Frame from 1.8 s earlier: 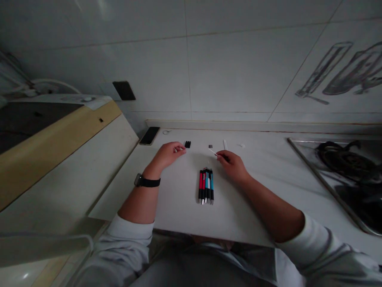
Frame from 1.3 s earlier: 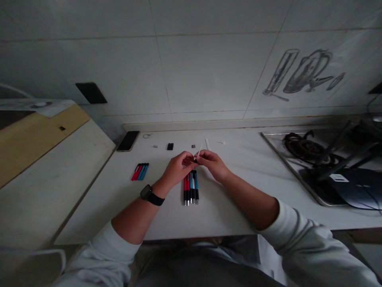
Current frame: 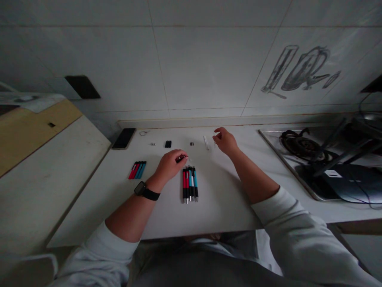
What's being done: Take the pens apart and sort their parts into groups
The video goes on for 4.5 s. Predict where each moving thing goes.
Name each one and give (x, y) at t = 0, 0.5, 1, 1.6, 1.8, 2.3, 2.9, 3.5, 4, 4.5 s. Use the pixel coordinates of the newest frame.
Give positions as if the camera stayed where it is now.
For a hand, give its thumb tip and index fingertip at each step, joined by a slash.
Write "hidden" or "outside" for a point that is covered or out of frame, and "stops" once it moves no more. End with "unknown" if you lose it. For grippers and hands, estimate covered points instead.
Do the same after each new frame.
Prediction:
white ink refill: (215, 141) (207, 144) stops
black pen grip section: (180, 159) (180, 159) (180, 159) (177, 156) (176, 155) (175, 154) stops
left hand: (186, 159)/(187, 159) (186, 160)/(188, 160) (186, 160)/(188, 160) (181, 155)/(182, 154) (180, 153)/(180, 152) (180, 153)/(179, 148) stops
right hand: (214, 138)/(214, 133) (210, 141)/(210, 139) (211, 143)/(209, 141) (182, 154)/(184, 155) (182, 150)/(184, 152) (197, 139)/(197, 141) (197, 143)/(196, 143) (196, 143)/(195, 143) (192, 147)/(193, 146) (191, 161)/(189, 159)

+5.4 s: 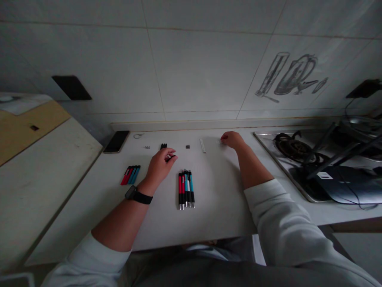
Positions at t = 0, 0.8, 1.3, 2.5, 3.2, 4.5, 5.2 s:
black pen grip section: (170, 158) (170, 158) (170, 159) (185, 156) stops
silver pen tip: hidden hidden hidden (179, 156) (179, 156) (177, 157) (158, 149)
left hand: (176, 157)/(174, 152) (176, 158)/(175, 152) (177, 159)/(176, 153) (179, 158)/(179, 158) (178, 156)/(177, 159) (177, 156)/(176, 163) (160, 148)/(160, 149)
right hand: (223, 141)/(222, 141) (222, 143)/(221, 142) (226, 135)/(224, 135) (189, 152)/(192, 162) (189, 154)/(191, 162) (187, 158)/(186, 156) (189, 159)/(187, 156)

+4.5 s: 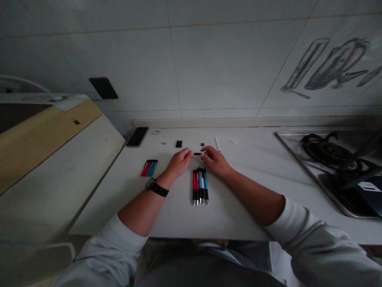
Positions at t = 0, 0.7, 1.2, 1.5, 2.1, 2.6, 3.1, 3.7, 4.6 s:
black pen grip section: (198, 154) (200, 154) (198, 156) (198, 156) (199, 156) (200, 156) (198, 162) (183, 143) (181, 143)
silver pen tip: (193, 154) (175, 145) (164, 141) hidden hidden hidden hidden hidden hidden
left hand: (193, 153)/(191, 159) (176, 144)/(176, 145) (165, 143)/(168, 143) (167, 144)/(168, 145) (166, 145)/(168, 145) (189, 159)/(196, 149) (199, 168)/(205, 158) (185, 148)/(185, 140) (183, 150)/(183, 141)

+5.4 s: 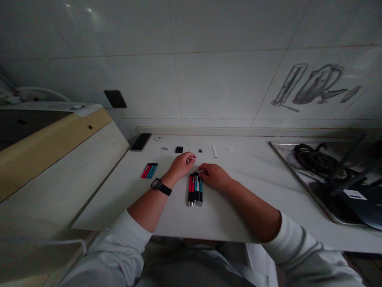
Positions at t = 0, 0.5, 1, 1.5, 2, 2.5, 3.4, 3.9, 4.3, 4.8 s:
blue pen barrel: (201, 183) (203, 184) (210, 183) (210, 174) (198, 160) (196, 157) (197, 161) (195, 160) (196, 161) (197, 162)
black pen grip section: (201, 197) (200, 197) (209, 193) (215, 189) (210, 163) (210, 160) (209, 162) stops
left hand: (195, 160)/(196, 159) (197, 166)/(197, 167) (198, 165)/(197, 169) (196, 163)/(199, 164) (194, 161)/(196, 159) (192, 159)/(194, 155) (194, 162)/(196, 161) (193, 162)/(194, 160) (194, 163)/(196, 161) (196, 164)/(197, 162)
right hand: (201, 175)/(199, 171) (203, 175)/(203, 175) (210, 171)/(210, 169) (208, 172)/(207, 166) (204, 164)/(202, 158) (208, 161)/(204, 161) (206, 163)/(204, 164) (207, 162)/(205, 163) (205, 165)/(205, 163) (206, 166)/(205, 163)

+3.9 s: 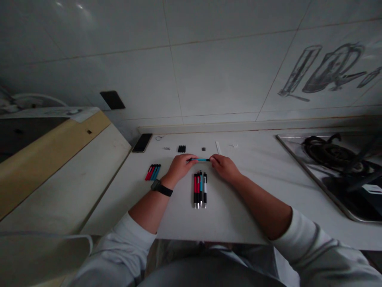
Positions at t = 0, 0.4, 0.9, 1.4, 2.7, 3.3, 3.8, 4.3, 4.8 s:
blue pen barrel: (199, 159) (200, 161) (201, 162) (199, 160) (193, 157) (168, 170) (168, 175) (163, 174) (162, 173)
left hand: (197, 161)/(198, 159) (198, 163)/(200, 160) (200, 164)/(201, 161) (198, 162)/(199, 160) (193, 159)/(190, 155) (169, 164)/(167, 161) (169, 166)/(168, 165) (168, 167)/(167, 167) (163, 166)/(165, 166)

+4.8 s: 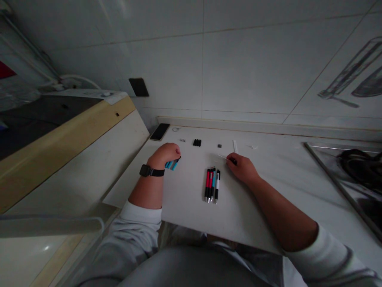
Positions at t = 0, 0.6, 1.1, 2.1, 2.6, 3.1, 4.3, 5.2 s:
black pen grip section: (232, 161) (232, 161) (232, 161) (234, 160) (229, 159) (219, 159) (209, 158) (208, 158)
white ink refill: (221, 156) (221, 156) (222, 156) (222, 156) (230, 149) (229, 154) (244, 149) (237, 149)
left hand: (178, 157)/(179, 157) (183, 160)/(181, 157) (181, 158)/(181, 158) (177, 157)/(177, 156) (194, 150)/(193, 149) (221, 162)/(222, 159) (214, 159)/(214, 158) (213, 159)/(214, 159)
right hand: (229, 162)/(227, 161) (229, 162)/(227, 161) (229, 162)/(227, 161) (230, 161)/(227, 161) (229, 154)/(229, 155) (224, 157)/(225, 157) (244, 144)/(244, 140) (241, 152)/(237, 150)

